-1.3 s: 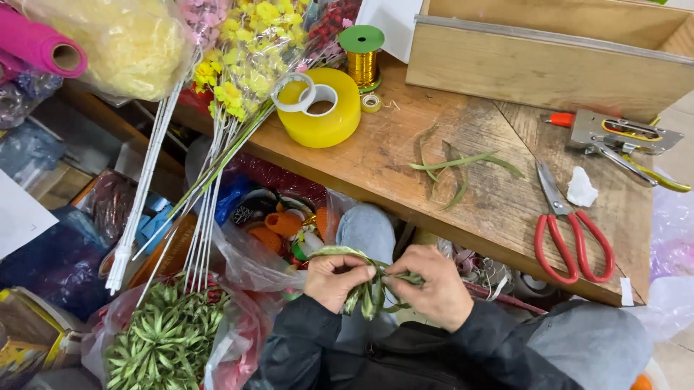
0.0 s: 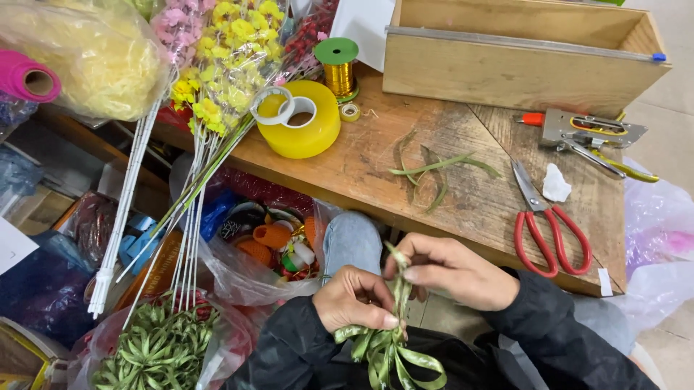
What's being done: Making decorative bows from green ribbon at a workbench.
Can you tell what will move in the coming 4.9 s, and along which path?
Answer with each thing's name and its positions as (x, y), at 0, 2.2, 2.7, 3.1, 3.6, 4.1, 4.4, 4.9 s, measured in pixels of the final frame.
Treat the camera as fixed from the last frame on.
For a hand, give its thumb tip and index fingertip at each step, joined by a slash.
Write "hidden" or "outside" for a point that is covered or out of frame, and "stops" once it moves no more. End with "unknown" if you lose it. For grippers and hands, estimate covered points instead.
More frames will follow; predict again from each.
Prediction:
green ribbon bow: (390, 344) hidden hidden (397, 293) outside (481, 381) (428, 267) (437, 290)
right hand: (403, 274)/(398, 277) (462, 307)/(468, 297) unknown

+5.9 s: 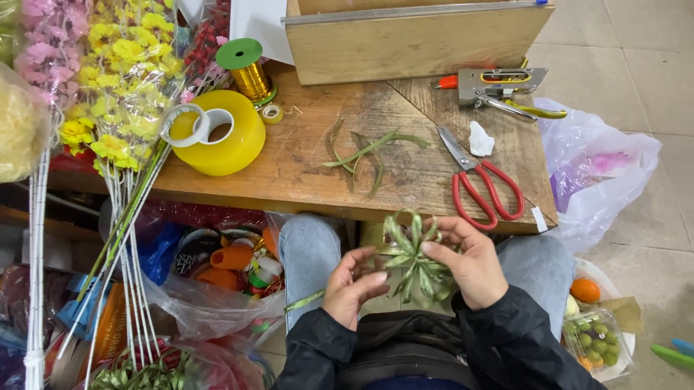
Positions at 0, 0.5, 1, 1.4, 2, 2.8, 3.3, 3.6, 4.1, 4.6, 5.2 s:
green ribbon bow: (416, 260) (413, 261) (401, 249) (411, 228) (471, 155) (395, 168) stops
red-handled scissors: (477, 175) (477, 175) (477, 175) (477, 175) (477, 175) (475, 177) (491, 204) (443, 273) (439, 260) (438, 254) (433, 253)
left hand: (383, 273)/(376, 251) (408, 269)/(395, 249) (391, 252)/(387, 241) (399, 233)/(402, 214) (391, 221)/(381, 195) (381, 224)/(385, 219) (388, 221)/(387, 200) (393, 226)/(391, 195) (398, 226)/(391, 192) stops
right hand: (422, 248)/(426, 227) (423, 246)/(431, 225) (442, 232)/(439, 214) (445, 216)/(433, 184) (491, 131)/(485, 112) (476, 208)/(487, 180) (484, 227)/(483, 217) (452, 274)/(432, 272) (446, 257)/(421, 274) (444, 252)/(420, 267) (440, 245)/(422, 270)

